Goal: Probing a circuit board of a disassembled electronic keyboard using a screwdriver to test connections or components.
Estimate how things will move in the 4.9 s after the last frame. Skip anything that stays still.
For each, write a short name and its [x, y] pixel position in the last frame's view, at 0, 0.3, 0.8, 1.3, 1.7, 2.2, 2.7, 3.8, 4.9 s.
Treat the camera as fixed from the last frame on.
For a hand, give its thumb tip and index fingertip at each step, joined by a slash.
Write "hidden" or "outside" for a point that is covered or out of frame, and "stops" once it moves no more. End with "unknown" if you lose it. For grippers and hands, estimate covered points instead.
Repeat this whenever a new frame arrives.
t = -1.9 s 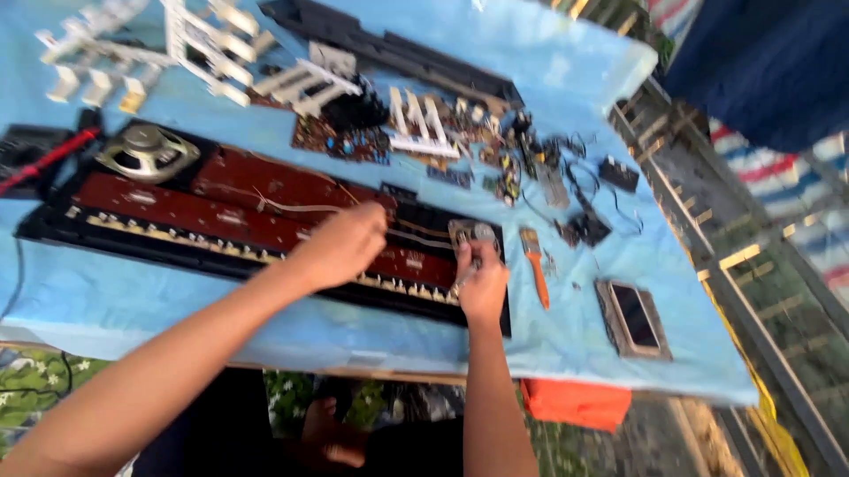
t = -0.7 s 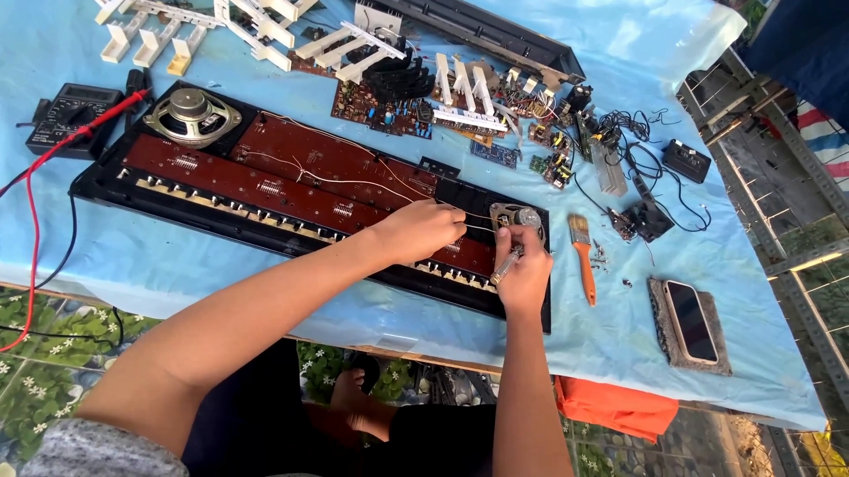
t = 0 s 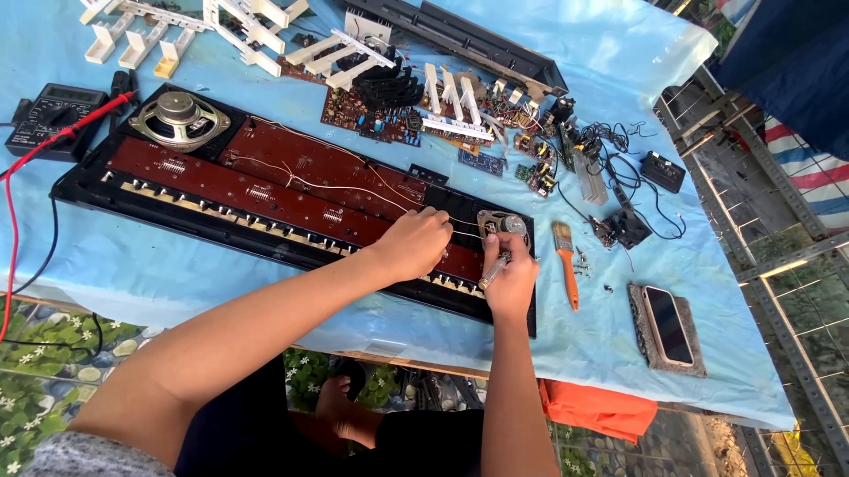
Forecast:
left hand: [438, 248]/[442, 238] [436, 249]/[441, 237] [436, 254]/[436, 240] [434, 249]/[436, 236] [440, 250]/[435, 235] [439, 248]/[438, 238] [445, 241]/[442, 235] [438, 242]/[438, 239] [436, 230]/[430, 234]

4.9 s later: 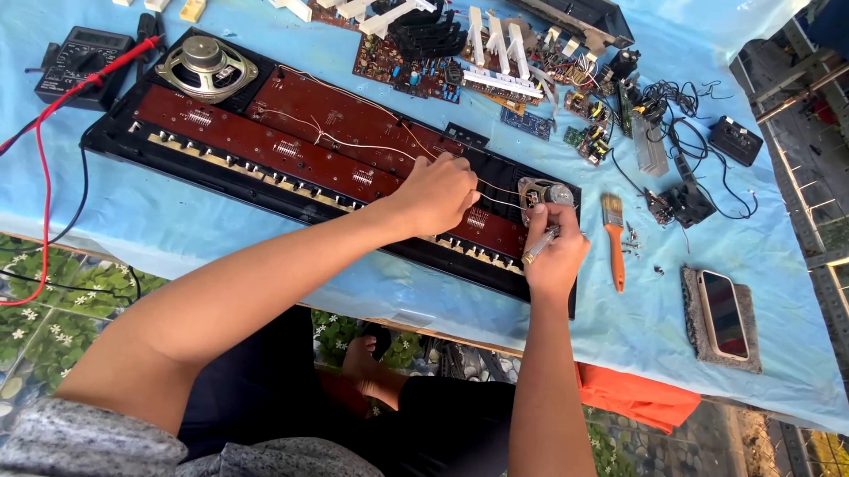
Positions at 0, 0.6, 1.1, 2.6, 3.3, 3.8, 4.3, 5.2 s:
left hand: [471, 195]/[465, 200] [468, 206]/[477, 209] [476, 206]/[479, 212] [475, 205]/[468, 208] [474, 210]/[472, 217] [473, 226]/[465, 215] [465, 222]/[463, 211] [468, 218]/[469, 213]
right hand: [542, 204]/[532, 214] [547, 203]/[537, 211] [553, 202]/[542, 211] [554, 197]/[545, 199] stops

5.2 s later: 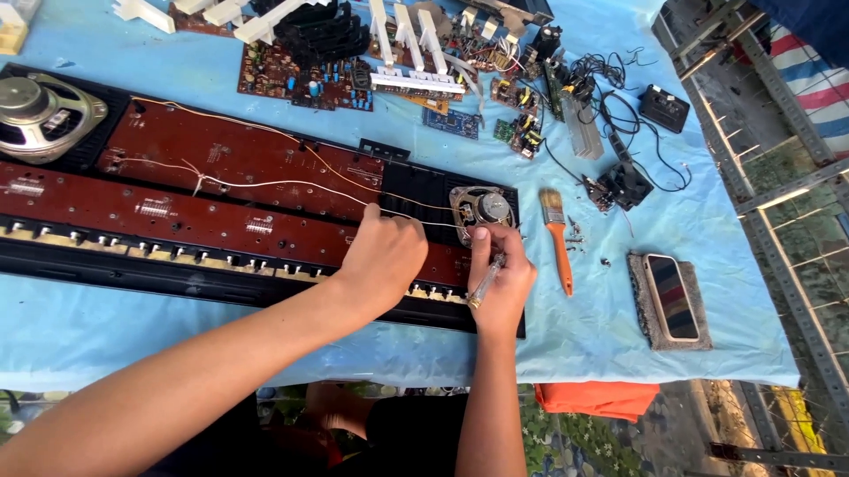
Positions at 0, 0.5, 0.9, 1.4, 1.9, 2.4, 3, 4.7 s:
clear-handled tester screwdriver: [487, 280] [488, 281] [487, 282] [499, 289] [667, 363] [688, 346] [681, 323] hidden
right hand: [484, 228]/[475, 234] [483, 228]/[474, 234] [481, 230]/[473, 234] [499, 230]/[489, 232] [645, 339]/[691, 337] [667, 320]/[721, 322] [651, 317]/[716, 306] unknown

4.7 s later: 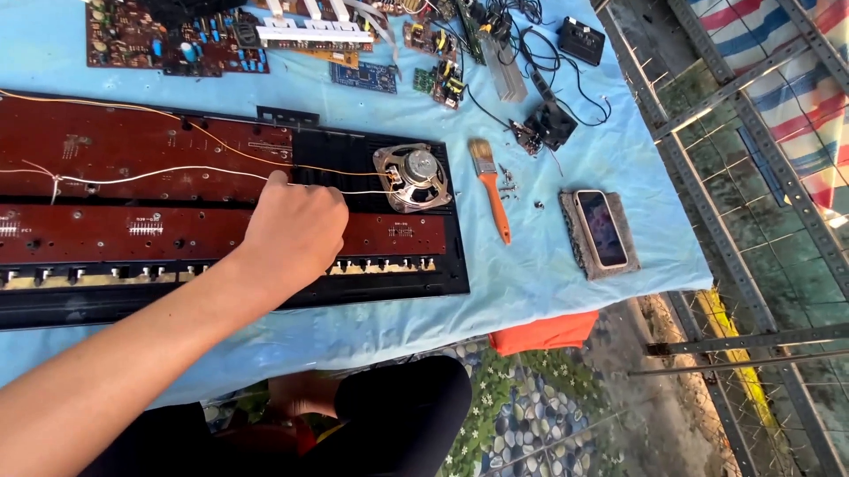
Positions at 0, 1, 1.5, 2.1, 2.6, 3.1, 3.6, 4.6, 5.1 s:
clear-handled tester screwdriver: hidden hidden hidden [448, 294] [382, 268] [386, 270] [386, 270] [433, 274] [407, 249]
left hand: [325, 232]/[319, 227] [321, 233]/[315, 229] [321, 229]/[317, 232] [329, 229]/[335, 232] [332, 226]/[338, 227] [298, 214]/[302, 227] [366, 326]/[329, 326] [286, 268]/[289, 229] [321, 238]/[321, 241]

